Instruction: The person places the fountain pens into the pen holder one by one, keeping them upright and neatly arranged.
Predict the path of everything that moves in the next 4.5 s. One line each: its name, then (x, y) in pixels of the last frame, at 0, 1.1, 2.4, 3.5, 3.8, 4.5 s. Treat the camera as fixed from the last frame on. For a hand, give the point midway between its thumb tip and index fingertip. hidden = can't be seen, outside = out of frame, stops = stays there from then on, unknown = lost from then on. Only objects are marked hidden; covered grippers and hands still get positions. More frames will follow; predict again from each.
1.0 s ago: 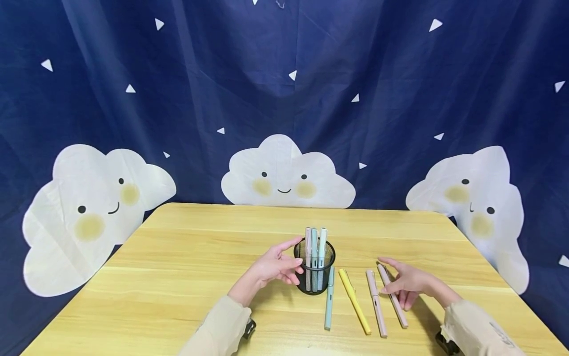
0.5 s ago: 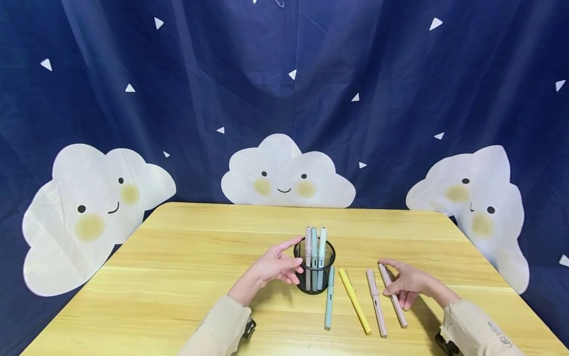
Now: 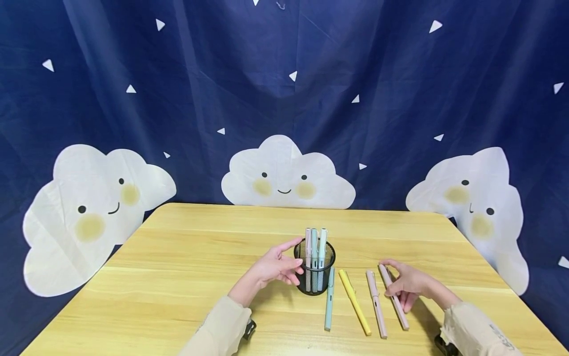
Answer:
pale pink fountain pen: (394, 297) (391, 288) (377, 271) (359, 253) (353, 249) (346, 241)
right hand: (382, 280) (382, 271) (371, 252) (358, 233) (353, 230) (351, 221)

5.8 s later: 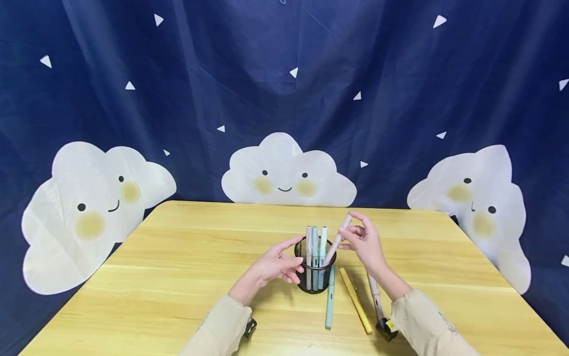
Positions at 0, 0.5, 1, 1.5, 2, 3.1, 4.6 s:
pale pink fountain pen: (338, 241) (333, 247) (329, 252) (327, 256) (325, 261) stops
right hand: (343, 222) (338, 225) (337, 227) (334, 229) (332, 235) (352, 241) (372, 268)

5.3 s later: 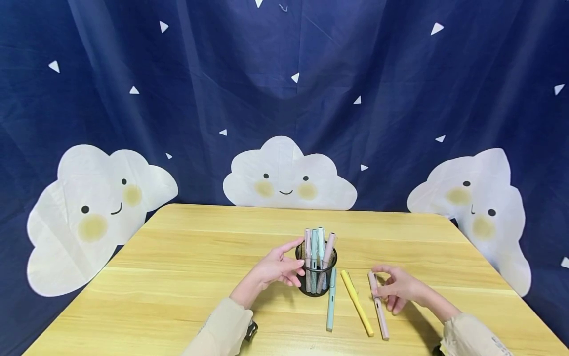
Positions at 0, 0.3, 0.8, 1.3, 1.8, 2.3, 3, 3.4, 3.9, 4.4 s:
pale pink fountain pen: (378, 305) (378, 305) (378, 305) (380, 304) (381, 300) (380, 292) (370, 272) (366, 263) (360, 252) (351, 241)
right hand: (372, 282) (372, 283) (370, 283) (370, 284) (373, 280) (373, 272) (367, 253) (365, 244) (361, 231) (353, 222)

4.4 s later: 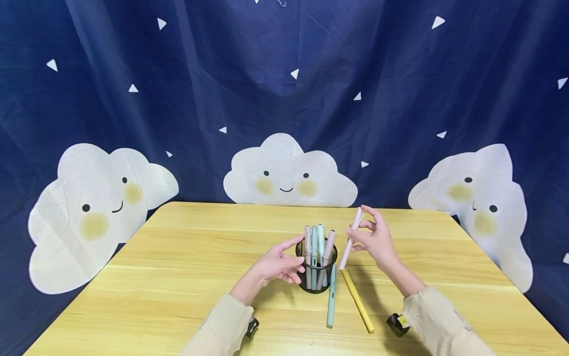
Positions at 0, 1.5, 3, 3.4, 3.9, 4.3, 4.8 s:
pale pink fountain pen: (351, 238) (330, 237) (325, 256) stops
right hand: (353, 220) (332, 221) (326, 232) (326, 236) (338, 234) (346, 238) (351, 250)

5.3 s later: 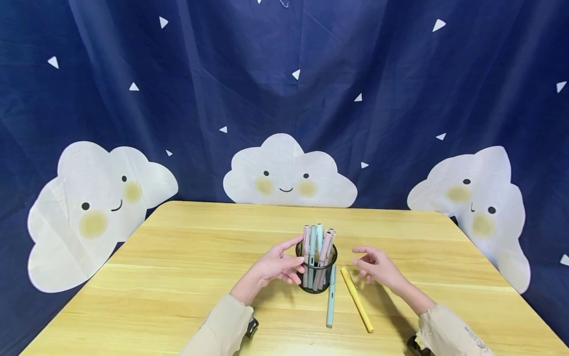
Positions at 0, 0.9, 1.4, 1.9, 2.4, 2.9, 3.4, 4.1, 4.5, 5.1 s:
yellow fountain pen: (357, 299) (357, 299) (356, 299) (356, 298) (356, 300) (359, 297) (358, 291) (354, 280) (355, 274) (353, 264)
right hand: (353, 258) (347, 277) (347, 279) (346, 279) (346, 281) (349, 280) (350, 274) (349, 262) (352, 256) (351, 246)

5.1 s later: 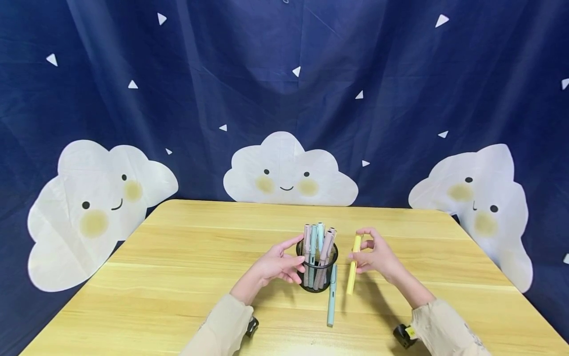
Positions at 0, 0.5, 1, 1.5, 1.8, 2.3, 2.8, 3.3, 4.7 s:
yellow fountain pen: (354, 264) (350, 255) (344, 243) (339, 234) (332, 233) (325, 238) (317, 247) (313, 254) (310, 258)
right hand: (352, 245) (348, 235) (349, 221) (348, 213) (343, 216) (333, 220) (320, 226) (316, 231) (325, 236)

